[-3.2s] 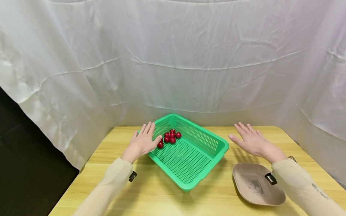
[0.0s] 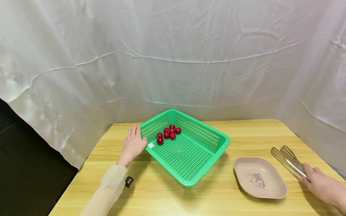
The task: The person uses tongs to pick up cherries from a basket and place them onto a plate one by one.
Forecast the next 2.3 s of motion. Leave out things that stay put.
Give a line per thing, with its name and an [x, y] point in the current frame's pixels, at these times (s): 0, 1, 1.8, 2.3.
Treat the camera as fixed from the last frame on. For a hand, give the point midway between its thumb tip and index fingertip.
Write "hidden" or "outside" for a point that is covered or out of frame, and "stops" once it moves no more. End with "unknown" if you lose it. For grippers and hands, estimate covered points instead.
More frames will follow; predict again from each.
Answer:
metal tongs: [299, 170] [272, 138] [219, 122] [196, 122]
right hand: [303, 172] [276, 137] [230, 120] [205, 120]

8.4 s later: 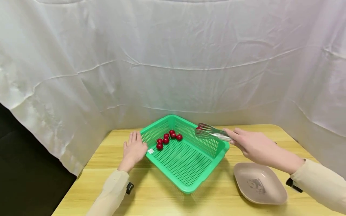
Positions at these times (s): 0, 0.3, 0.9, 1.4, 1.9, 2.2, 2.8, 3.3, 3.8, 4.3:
metal tongs: [223, 135] [234, 137] [257, 148] [269, 163] [269, 172] [269, 165] [268, 144] [223, 132] [202, 127] [197, 127]
red cherry: [199, 129] [209, 130] [231, 139] [242, 155] [243, 174] [249, 182] stops
right hand: [227, 138] [239, 142] [265, 154] [276, 168] [275, 175] [277, 169] [276, 149] [229, 133] [207, 128] [199, 127]

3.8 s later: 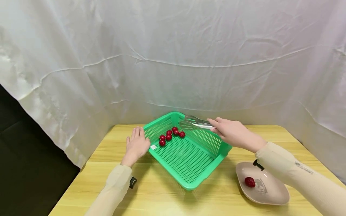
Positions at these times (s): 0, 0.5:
right hand: [210, 126] [202, 125]

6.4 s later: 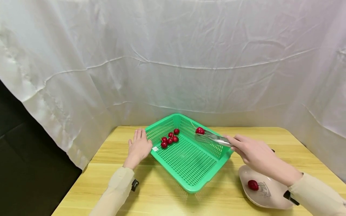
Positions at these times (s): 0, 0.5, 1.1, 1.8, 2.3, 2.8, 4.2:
metal tongs: [223, 141] [236, 146] [256, 152] [276, 162] [281, 182] [280, 180] [238, 140]
red cherry: [200, 131] [212, 134] [229, 136] [248, 144] [252, 165] [247, 178] [247, 178]
right hand: [229, 144] [243, 149] [262, 156] [283, 167] [288, 187] [284, 185] [243, 145]

